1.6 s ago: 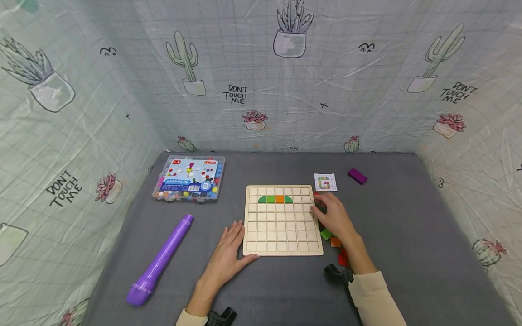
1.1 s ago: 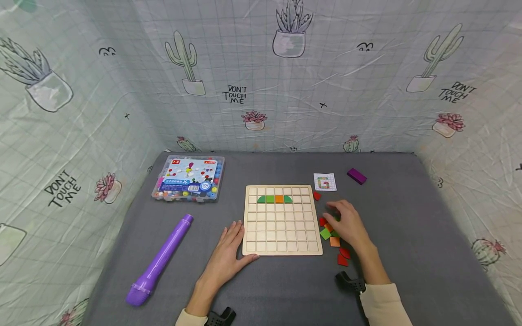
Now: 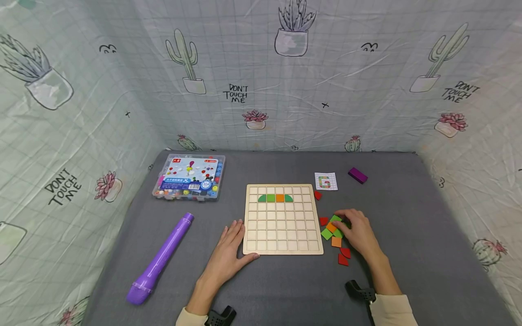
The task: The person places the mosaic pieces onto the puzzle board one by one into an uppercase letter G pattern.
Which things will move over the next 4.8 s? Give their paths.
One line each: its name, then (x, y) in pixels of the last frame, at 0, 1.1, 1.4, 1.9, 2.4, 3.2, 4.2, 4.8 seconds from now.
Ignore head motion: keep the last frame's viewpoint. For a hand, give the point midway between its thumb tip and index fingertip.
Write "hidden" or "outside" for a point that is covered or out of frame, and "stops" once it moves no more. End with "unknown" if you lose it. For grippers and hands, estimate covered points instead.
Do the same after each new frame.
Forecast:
green square tile: (335, 220) (320, 206) (309, 200) (290, 198) (275, 202) (262, 206) stops
right hand: (333, 220) (321, 206) (309, 201) (290, 199) (274, 202) (262, 205) (261, 205) (273, 203)

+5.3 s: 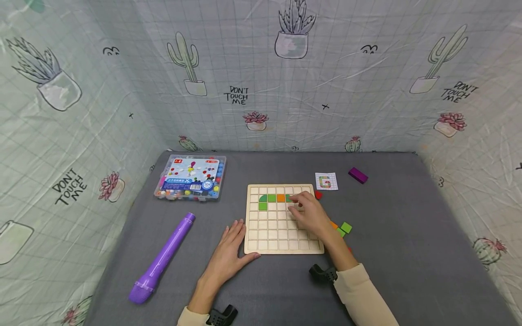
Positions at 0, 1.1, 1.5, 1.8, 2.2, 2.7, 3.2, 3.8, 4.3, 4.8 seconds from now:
orange square tile: (334, 225) (334, 225) (334, 225) (330, 226) (331, 226) (331, 223) (320, 214) (295, 207) (276, 208) (265, 212)
right hand: (288, 205) (324, 217) (330, 224) (330, 227) (329, 228) (330, 225) (318, 216) (295, 208) (277, 209) (265, 211)

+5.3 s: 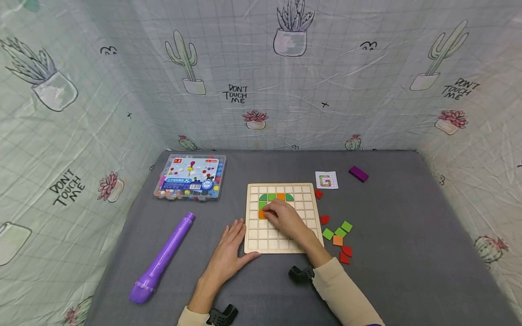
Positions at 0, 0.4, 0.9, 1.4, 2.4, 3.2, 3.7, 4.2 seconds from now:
right hand: (261, 213) (261, 214) (268, 211) (285, 210) (328, 217) (348, 226) stops

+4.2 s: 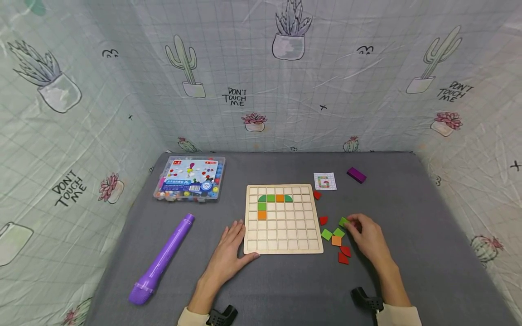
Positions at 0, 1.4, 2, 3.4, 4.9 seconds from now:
green square tile: (343, 222) (287, 215) (268, 221) (262, 224) (262, 224)
right hand: (345, 224) (288, 215) (267, 220) (266, 221) (314, 218)

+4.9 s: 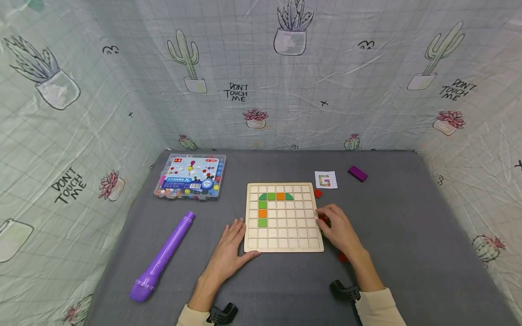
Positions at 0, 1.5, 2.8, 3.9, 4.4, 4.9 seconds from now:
red quarter-circle tile: (324, 218) (313, 214) (267, 227) (262, 232) stops
right hand: (315, 217) (309, 216) (263, 230) (260, 233) (275, 226) (298, 222)

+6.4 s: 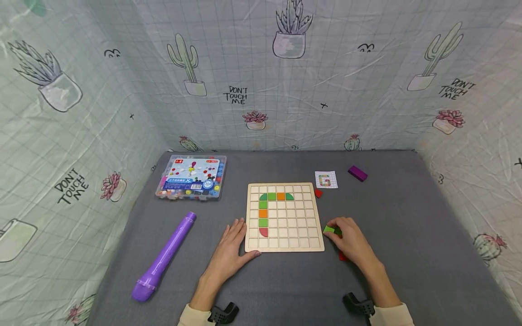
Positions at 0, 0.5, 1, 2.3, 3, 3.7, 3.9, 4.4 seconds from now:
green square tile: (329, 230) (314, 223) (290, 223) (273, 233) stops
right hand: (326, 232) (312, 226) (290, 224) (272, 233) (277, 230) (302, 227) (308, 228) (325, 233)

